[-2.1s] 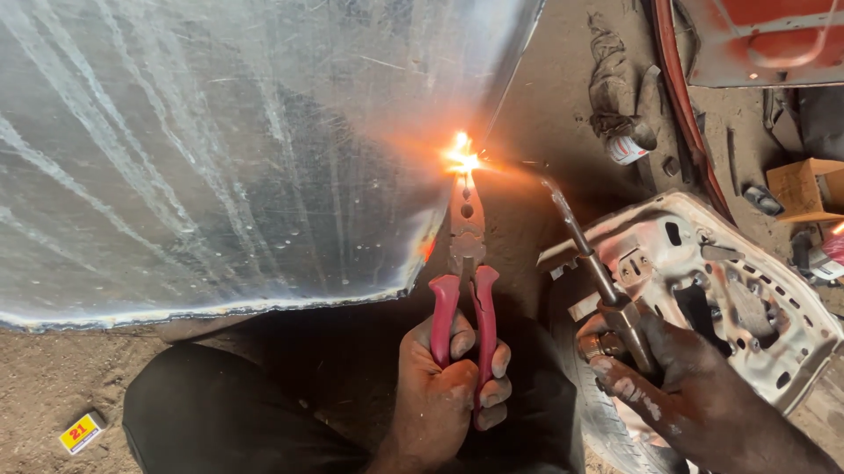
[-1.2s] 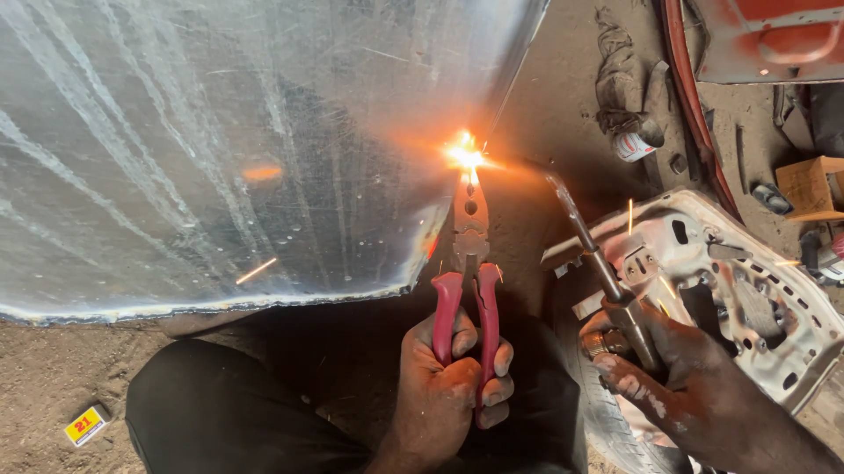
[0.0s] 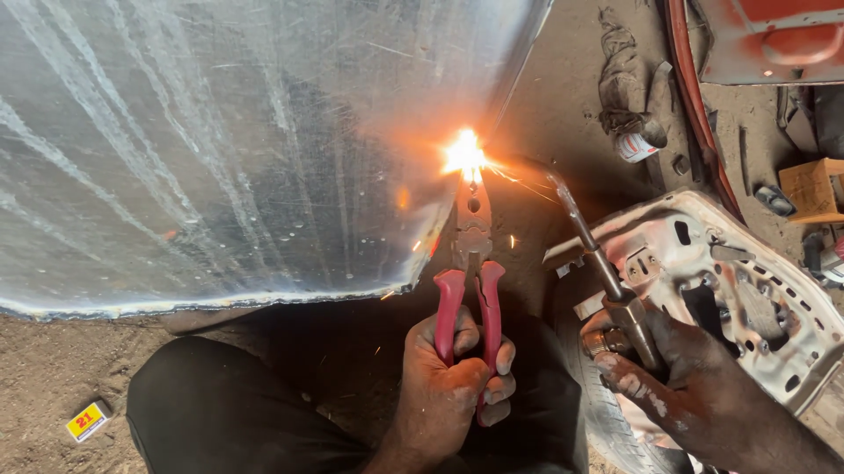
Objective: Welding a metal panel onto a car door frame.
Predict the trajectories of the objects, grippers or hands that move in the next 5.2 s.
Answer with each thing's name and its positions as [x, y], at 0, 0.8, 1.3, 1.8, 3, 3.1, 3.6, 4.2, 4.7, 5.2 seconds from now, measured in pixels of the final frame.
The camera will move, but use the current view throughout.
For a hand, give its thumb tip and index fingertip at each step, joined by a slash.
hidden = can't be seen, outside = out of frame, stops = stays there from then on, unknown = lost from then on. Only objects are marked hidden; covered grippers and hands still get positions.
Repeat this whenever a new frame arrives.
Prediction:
left hand: [484, 373]/[460, 349] [483, 378]/[459, 351] [485, 373]/[462, 345] [486, 372]/[464, 344] [477, 370]/[468, 346] [474, 370]/[474, 345] [468, 370]/[488, 346] [472, 373]/[490, 345] [466, 380]/[492, 343] [468, 381]/[491, 343]
right hand: [606, 367]/[601, 342] [608, 369]/[601, 339] [599, 367]/[590, 316] [595, 366]/[587, 325] [595, 364]/[584, 319] [597, 362]/[586, 317] [595, 362]/[585, 317] [595, 360]/[585, 315] [594, 362]/[587, 311] [593, 360]/[585, 318]

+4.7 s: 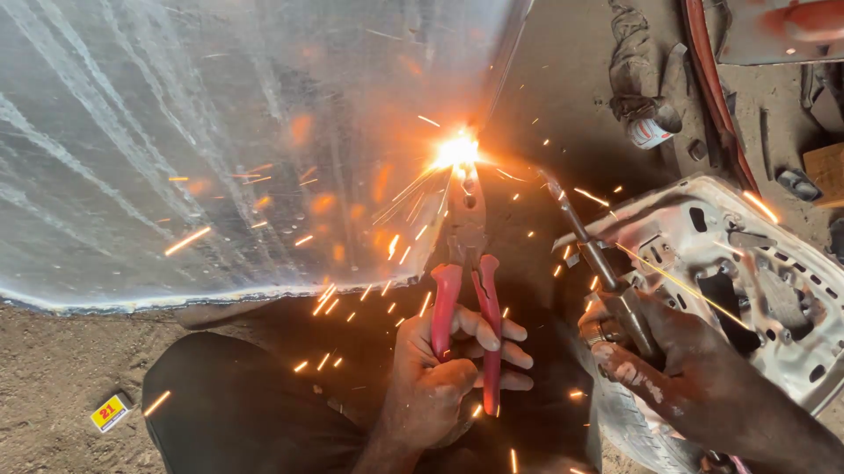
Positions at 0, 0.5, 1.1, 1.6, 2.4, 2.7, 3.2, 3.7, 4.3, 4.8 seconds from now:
red-handled pliers: [467, 261] [466, 262] [467, 264] [465, 269] [458, 285] [461, 288] [457, 293] [458, 302] [447, 310] [444, 310]
left hand: [468, 379]/[493, 342] [469, 380]/[492, 342] [467, 382]/[489, 342] [472, 387]/[490, 348] [456, 402]/[483, 363] [454, 410]/[482, 367] [457, 410]/[481, 375] [455, 420]/[488, 374] [447, 428]/[473, 384] [448, 430]/[469, 385]

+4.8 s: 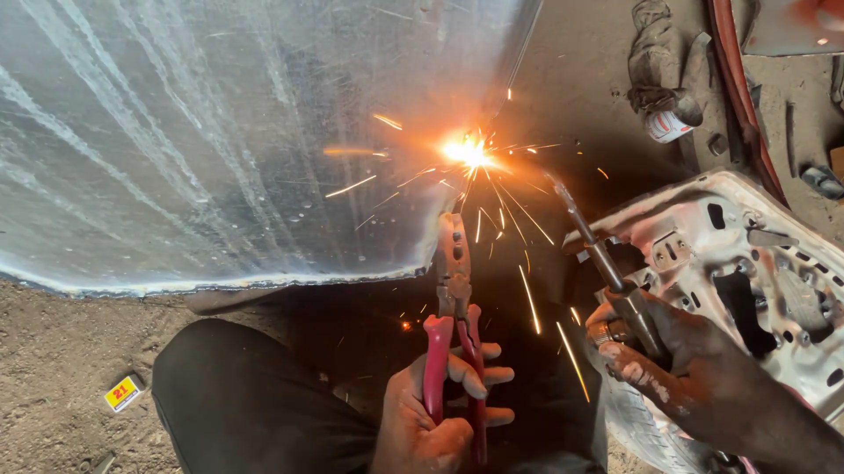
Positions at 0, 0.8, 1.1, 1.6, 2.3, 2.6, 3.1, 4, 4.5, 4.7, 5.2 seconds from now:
red-handled pliers: [454, 309] [456, 318] [453, 320] [442, 317] [433, 319] [431, 321] stops
gas welding torch: [618, 284] [618, 279] [615, 280] [611, 278] [610, 281] [609, 280] [608, 282] [600, 281] [595, 283] stops
left hand: [454, 432]/[477, 388] [452, 429]/[467, 413] [450, 429]/[455, 424] [449, 427]/[449, 422] [443, 425]/[446, 421] [438, 426]/[439, 424] [436, 431]/[440, 427] [441, 432]/[443, 424] [444, 427]/[441, 427] [446, 425]/[441, 419] [439, 436]/[441, 423]
right hand: [609, 359]/[599, 318] [604, 350]/[604, 314] [606, 352]/[600, 320] [600, 350]/[594, 320] [594, 347]/[595, 328] [593, 347]/[595, 328] [592, 347]/[594, 329] [586, 345]/[586, 328] [584, 346]/[581, 327] stops

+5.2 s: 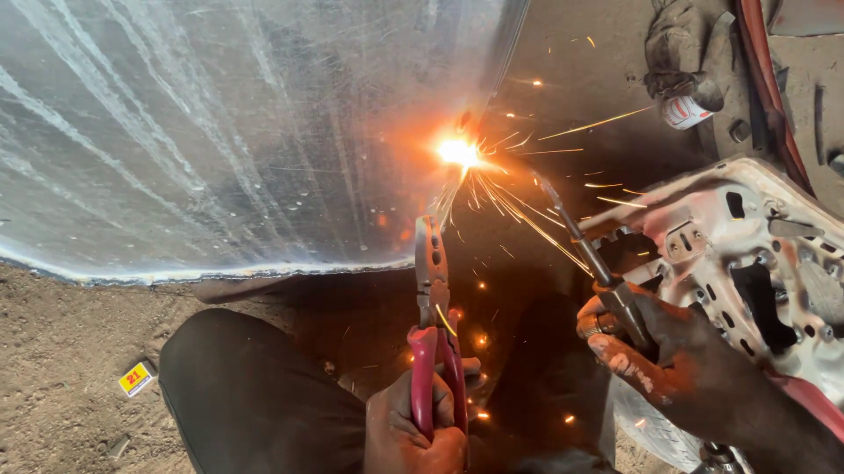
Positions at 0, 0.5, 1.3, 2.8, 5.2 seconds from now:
red-handled pliers: [433, 317] [438, 316] [435, 313] [438, 315] [480, 303]
left hand: [443, 430]/[445, 418] [448, 425]/[458, 408] [450, 420]/[456, 409] [444, 430]/[456, 417] [484, 400]/[486, 352]

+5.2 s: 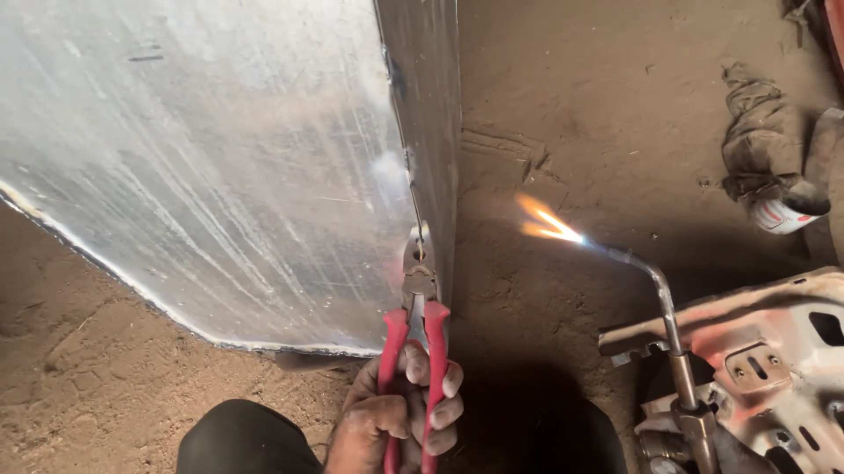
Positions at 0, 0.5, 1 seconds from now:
red-handled pliers: [418, 323] [436, 330] [451, 335]
left hand: [404, 430]/[414, 375] [423, 442]/[426, 388] [439, 444]/[442, 397]

